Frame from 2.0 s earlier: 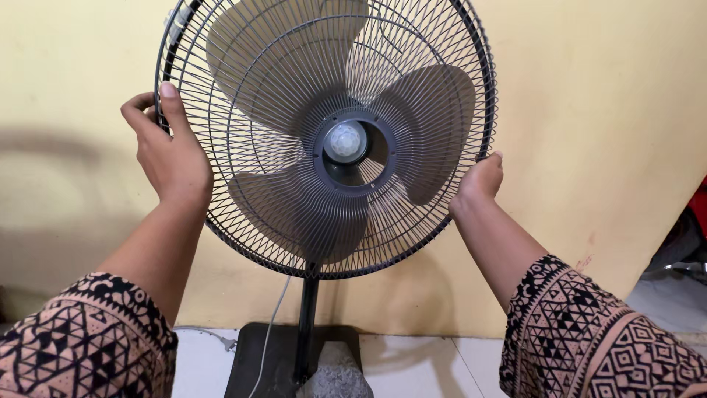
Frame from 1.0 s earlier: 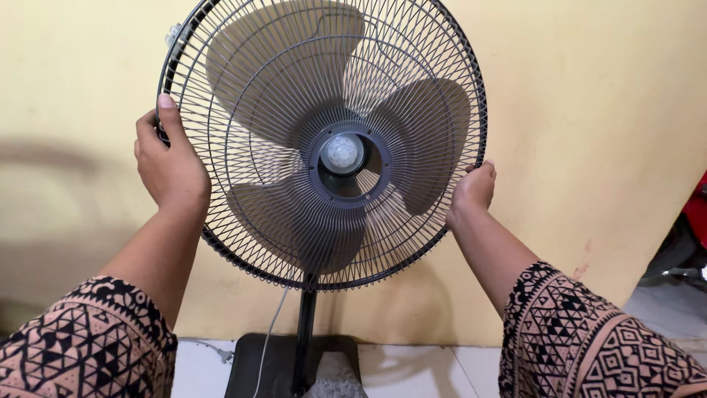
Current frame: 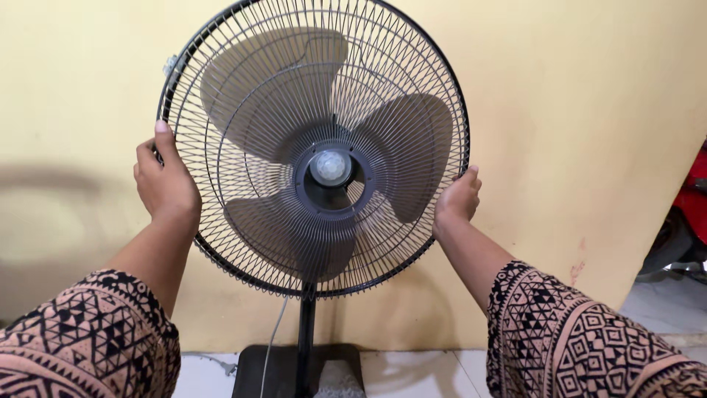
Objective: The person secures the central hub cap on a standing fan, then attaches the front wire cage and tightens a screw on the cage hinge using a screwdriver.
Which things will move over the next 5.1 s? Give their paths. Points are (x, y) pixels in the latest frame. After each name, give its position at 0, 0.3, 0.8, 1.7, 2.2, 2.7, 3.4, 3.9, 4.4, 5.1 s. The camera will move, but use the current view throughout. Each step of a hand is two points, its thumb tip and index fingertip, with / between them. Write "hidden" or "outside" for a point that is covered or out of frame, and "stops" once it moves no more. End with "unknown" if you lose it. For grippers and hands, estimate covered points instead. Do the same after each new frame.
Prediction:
round wire front fan cage: (329, 181) (324, 184) (323, 185) (318, 179) (322, 180) (331, 191) (340, 192) (339, 178) (341, 184) (343, 182)
left hand: (160, 126)/(167, 145) (159, 129)/(160, 129) (161, 137)/(165, 142) (157, 133)/(167, 140) (158, 131)/(173, 144) (166, 145)/(165, 145) (165, 145)/(162, 146) (159, 143)/(175, 140) stops
right hand: (477, 169)/(457, 180) (474, 173)/(466, 184) (471, 165)/(466, 177) (467, 146)/(469, 142) (472, 151)/(467, 156) (481, 142)/(461, 169) (486, 126)/(489, 168) (489, 125)/(490, 170) (484, 126)/(484, 170) (480, 126)/(479, 165)

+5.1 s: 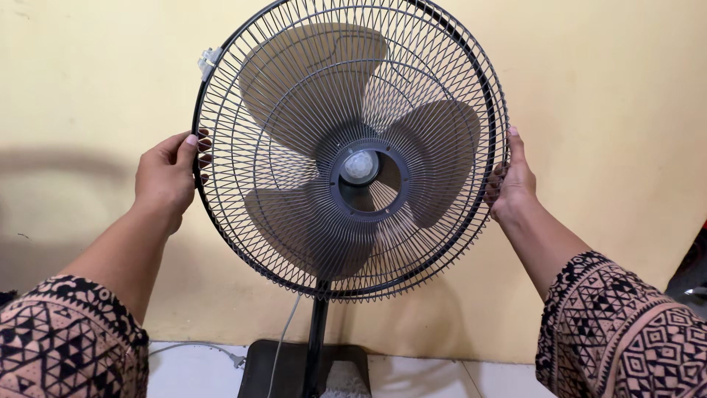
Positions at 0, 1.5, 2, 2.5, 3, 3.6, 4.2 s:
left hand: (191, 138)/(204, 137) (179, 135)/(195, 139) outside/(252, 2) (269, 2)/(257, 18) outside/(283, 13) (329, 1)/(282, 6) outside/(276, 6)
right hand: (514, 127)/(511, 168) (502, 130)/(494, 146) (506, 132)/(497, 146) (499, 135)/(490, 150) (502, 135)/(493, 149) (508, 126)/(501, 147) (516, 106)/(494, 129)

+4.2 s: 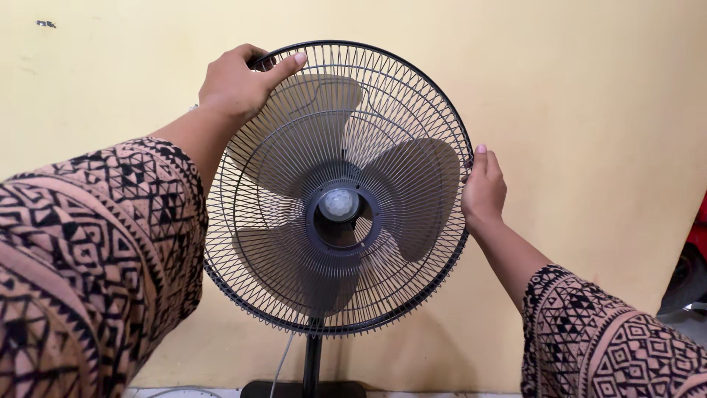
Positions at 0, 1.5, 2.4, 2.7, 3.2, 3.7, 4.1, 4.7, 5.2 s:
round wire front fan cage: (342, 217) (343, 204) (333, 216) (332, 216) stops
left hand: (302, 63)/(265, 68) (264, 314)/(252, 299) (265, 326)/(250, 304) (267, 326)/(259, 306) (263, 323)/(255, 310) (263, 321)/(264, 311) (263, 322)/(263, 313) (263, 321)/(264, 311) (274, 325)/(274, 314)
right hand: (483, 146)/(467, 166) (485, 124)/(468, 146) (468, 223)/(437, 225) (450, 252)/(433, 261) (408, 295)/(404, 293) (411, 293)/(407, 292) (410, 316)/(402, 300) (403, 316)/(400, 305) (402, 315)/(403, 302)

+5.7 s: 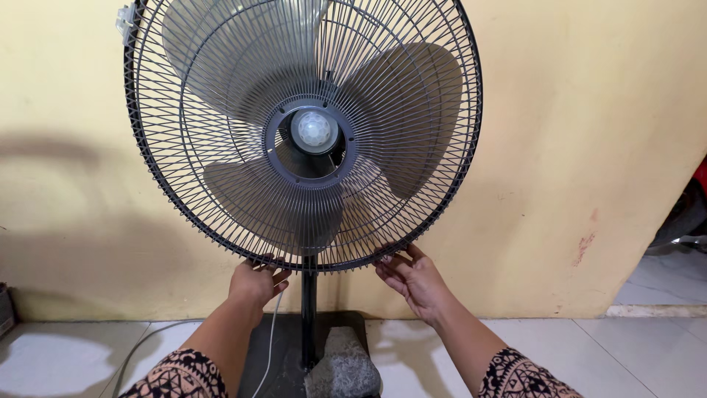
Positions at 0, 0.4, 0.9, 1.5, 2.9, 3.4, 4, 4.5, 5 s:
round wire front fan cage: (309, 142) (311, 144) (310, 142) (306, 139) (317, 138) (311, 140) (305, 135) (315, 137) (334, 141)
left hand: (270, 266)/(272, 258) (269, 267)/(273, 261) (268, 270)/(272, 260) (277, 272)/(272, 256) (304, 267)/(295, 262) (306, 271)/(294, 262) (327, 266)/(321, 255) (328, 266)/(330, 264) (267, 269)/(266, 257)
right hand: (387, 259)/(388, 245) (386, 257)/(386, 246) (386, 256)/(385, 246) (412, 240)/(409, 226) (390, 255)/(387, 237) (385, 255)/(375, 251) (384, 251)/(378, 244) (386, 248)/(379, 245) (392, 250)/(385, 246)

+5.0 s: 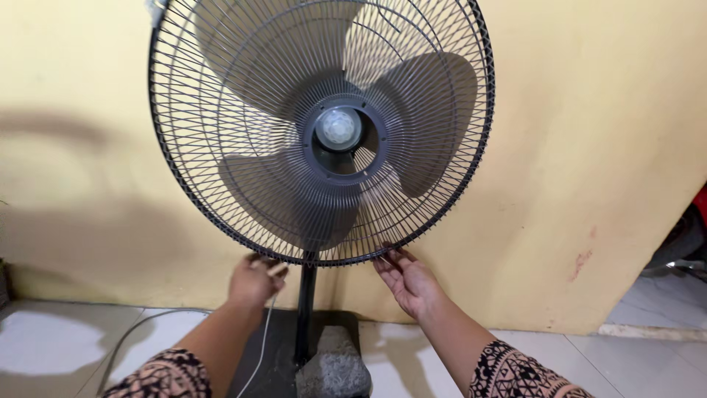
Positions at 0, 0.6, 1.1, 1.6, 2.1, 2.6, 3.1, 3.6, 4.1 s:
round wire front fan cage: (344, 140) (341, 149) (346, 142) (333, 150) (324, 149) (319, 155) (325, 151) (344, 155) (348, 156)
left hand: (271, 264)/(269, 252) (211, 237)/(217, 232) (200, 222)/(204, 206) (139, 133)/(157, 138) (124, 123)/(153, 133) (190, 11)/(120, 19) (196, 5)/(127, 0) outside outside
right hand: (395, 252)/(387, 248) (409, 250)/(404, 239) (438, 224)/(427, 217) (484, 170)/(456, 172) (493, 162)/(468, 161) (477, 76)/(493, 80) (472, 68)/(503, 65) (343, 129)/outside (360, 135)/(415, 4)

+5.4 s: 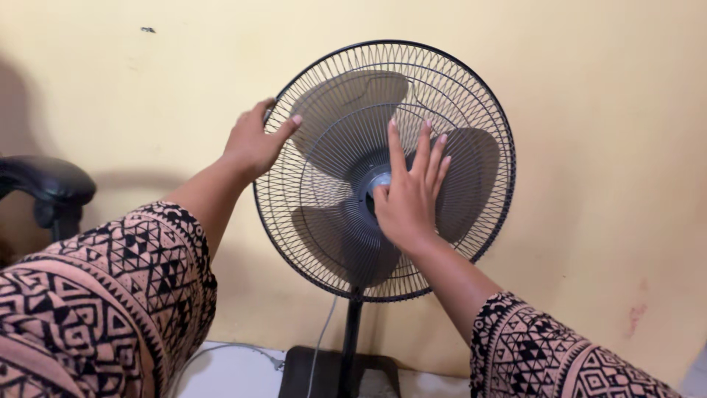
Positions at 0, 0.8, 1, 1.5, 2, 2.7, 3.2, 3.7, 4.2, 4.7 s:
green and black handled screwdriver: hidden (26, 391) (26, 391) (19, 367) (38, 381) (74, 347) (163, 289) (225, 278) (245, 277) (264, 258)
left hand: (297, 121)/(268, 103) outside outside outside (16, 369)/outside (42, 318)/(46, 304) (141, 262)/(147, 246) (215, 252)/(221, 236) (237, 250)/(243, 236) (255, 228)/(264, 222)
right hand: (382, 184)/(394, 122) (179, 281)/(177, 254) (111, 310)/(111, 284) outside/(18, 372) outside/(39, 379) (52, 393)/(75, 358) (154, 329)/(163, 309) (219, 313)/(220, 303) (238, 310)/(240, 300) (260, 287)/(258, 284)

